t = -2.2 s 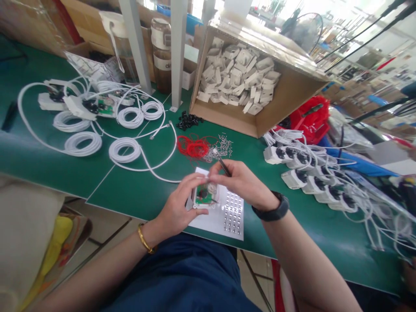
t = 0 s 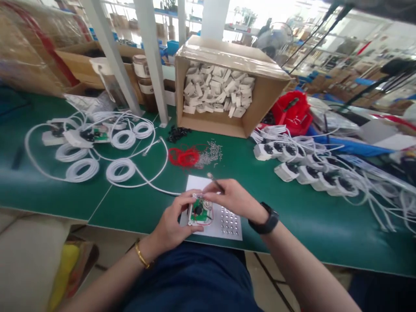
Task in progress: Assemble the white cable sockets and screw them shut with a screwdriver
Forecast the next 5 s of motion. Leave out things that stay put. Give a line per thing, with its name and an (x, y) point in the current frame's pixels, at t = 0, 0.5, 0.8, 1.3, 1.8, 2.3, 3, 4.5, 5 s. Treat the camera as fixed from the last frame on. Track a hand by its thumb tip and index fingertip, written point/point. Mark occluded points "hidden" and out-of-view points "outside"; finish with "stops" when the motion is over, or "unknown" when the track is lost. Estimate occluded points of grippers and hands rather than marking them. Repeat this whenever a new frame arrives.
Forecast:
white cable socket body with green circuit board: (200, 211) (201, 210) (200, 212) (201, 205) (200, 209) (199, 206) (205, 204) (218, 206) (209, 198)
dark metal tweezers: (216, 183) (216, 197) (216, 204) (219, 204) (219, 208) (219, 207) (223, 204) (253, 191) (255, 194)
left hand: (201, 229)/(194, 203) (200, 227)/(194, 200) (193, 197)/(197, 196) (197, 214)/(194, 187) (192, 198)/(196, 194) (196, 216)/(194, 189) (204, 215)/(200, 186) (222, 221)/(222, 204) (212, 215)/(207, 188)
right hand: (205, 196)/(205, 195) (210, 201)/(206, 209) (208, 208)/(201, 205) (206, 212)/(203, 195) (205, 219)/(203, 198) (201, 216)/(204, 197) (210, 212)/(206, 193) (237, 185)/(237, 190) (242, 189)/(244, 191)

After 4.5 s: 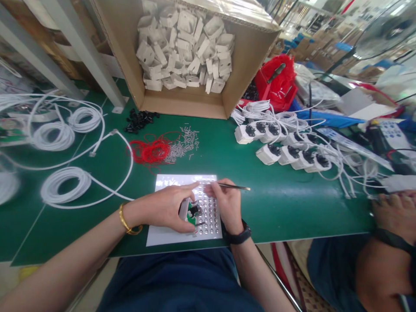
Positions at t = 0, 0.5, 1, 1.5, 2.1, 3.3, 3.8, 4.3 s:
white cable socket body with green circuit board: (190, 212) (179, 203) (177, 209) (177, 209) (176, 209) hidden hidden (182, 204)
white plastic socket cover: hidden hidden hidden hidden hidden hidden (179, 88) (215, 189)
dark metal tweezers: (231, 186) (233, 191) (217, 213) (215, 215) (214, 214) hidden (184, 84) (223, 172)
left hand: (193, 232)/(196, 207) (182, 226)/(176, 191) (182, 227)/(175, 196) (181, 227)/(175, 196) (181, 226)/(172, 194) unknown
right hand: (213, 182)/(214, 186) (218, 188)/(222, 187) (197, 214)/(201, 211) (194, 215)/(198, 211) (194, 213)/(197, 209) (175, 77)/(177, 75) (178, 87)/(181, 80) (223, 180)/(209, 180)

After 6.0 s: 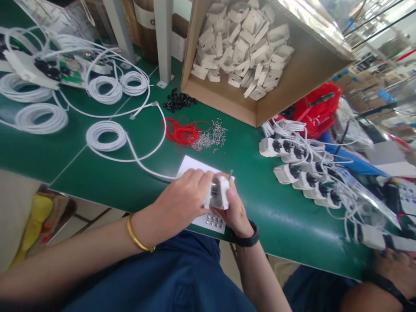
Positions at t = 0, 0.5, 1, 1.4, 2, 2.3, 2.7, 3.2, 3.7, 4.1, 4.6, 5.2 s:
white cable socket body with green circuit board: (209, 192) (195, 180) (198, 180) (202, 171) (199, 174) (200, 174) (205, 186) (205, 178) stops
white plastic socket cover: (222, 192) (205, 180) (202, 179) (203, 175) (204, 173) (205, 173) (208, 180) (239, 171) (245, 170) stops
dark metal tweezers: (230, 176) (216, 184) (219, 183) (229, 175) (220, 180) (216, 183) (212, 187) (243, 172) (242, 201) stops
left hand: (215, 208)/(215, 181) (200, 192)/(198, 162) (203, 165)/(199, 172) (192, 169)/(192, 159) (199, 184)/(203, 160) (201, 185)/(204, 160) (201, 193)/(209, 169) (205, 190)/(207, 167) (207, 187)/(205, 163) (207, 187)/(205, 163) (207, 190)/(206, 166) (207, 191)/(206, 167)
right hand: (229, 187)/(215, 178) (206, 186)/(202, 179) (201, 189)/(199, 180) (212, 185)/(209, 169) (203, 184)/(204, 174) unknown

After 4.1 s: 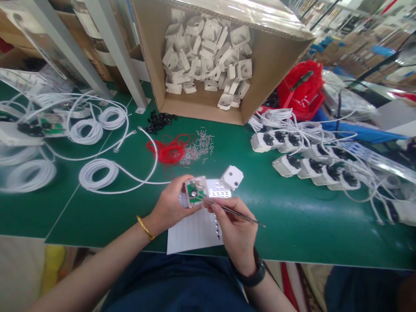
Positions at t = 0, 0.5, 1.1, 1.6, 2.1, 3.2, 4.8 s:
white plastic socket cover: (232, 178) (232, 178) (232, 178) (232, 178) hidden (193, 190) hidden
dark metal tweezers: (237, 213) (235, 213) (236, 211) (339, 199) hidden (215, 187) (237, 147)
left hand: (200, 204)/(193, 179) (201, 207)/(194, 182) (200, 208)/(194, 183) (197, 203)/(188, 177) (202, 206)/(196, 179) (188, 197)/(188, 173) (207, 147)/(207, 133)
right hand: (212, 207)/(213, 203) (212, 206)/(211, 206) (212, 205)/(210, 206) (301, 184)/(281, 186) unknown

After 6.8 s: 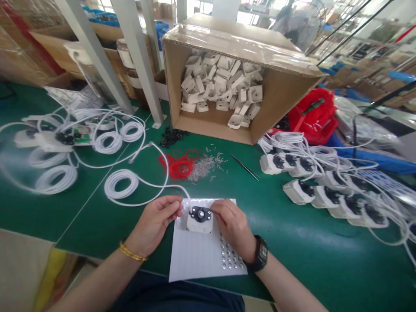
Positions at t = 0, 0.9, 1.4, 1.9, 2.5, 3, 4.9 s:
white cable socket body with green circuit board: (200, 220) (198, 226) (198, 218) (198, 218) (198, 218) (198, 218) (307, 210)
white plastic socket cover: (200, 226) (198, 234) (198, 235) (198, 237) (198, 237) (198, 237) (304, 215)
left hand: (181, 203)/(182, 200) (185, 219)/(191, 213) (161, 213)/(158, 203) (171, 221)/(174, 215) (182, 235)/(179, 236) (186, 237)/(178, 235) (403, 73)/(374, 62)
right hand: (217, 212)/(209, 214) (219, 198)/(214, 195) (217, 177)/(219, 181) (220, 242)/(218, 238) (217, 243)/(213, 245) (214, 242)/(207, 238) (296, 218)/(316, 205)

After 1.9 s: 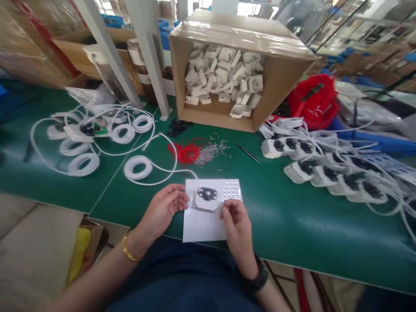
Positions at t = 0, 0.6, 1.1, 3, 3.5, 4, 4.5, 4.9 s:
white cable socket body with green circuit board: (207, 199) (207, 199) (207, 199) (304, 182) (292, 178) (296, 179) (298, 177) (304, 170)
white plastic socket cover: (207, 205) (207, 205) (207, 205) (300, 185) (289, 181) (291, 181) hidden hidden
left hand: (183, 191)/(184, 189) (192, 204)/(190, 206) (195, 207)/(189, 206) (371, 44)/(349, 37) (281, 143)/(274, 133) (262, 151)/(262, 144) (303, 183)/(322, 164) (324, 177)/(312, 162)
right hand: (225, 209)/(224, 207) (222, 210)/(219, 212) (220, 210)/(214, 207) (293, 189)/(312, 177) (282, 185)/(303, 175) (312, 195)/(339, 187) (370, 193)/(376, 183) (345, 176)/(356, 177)

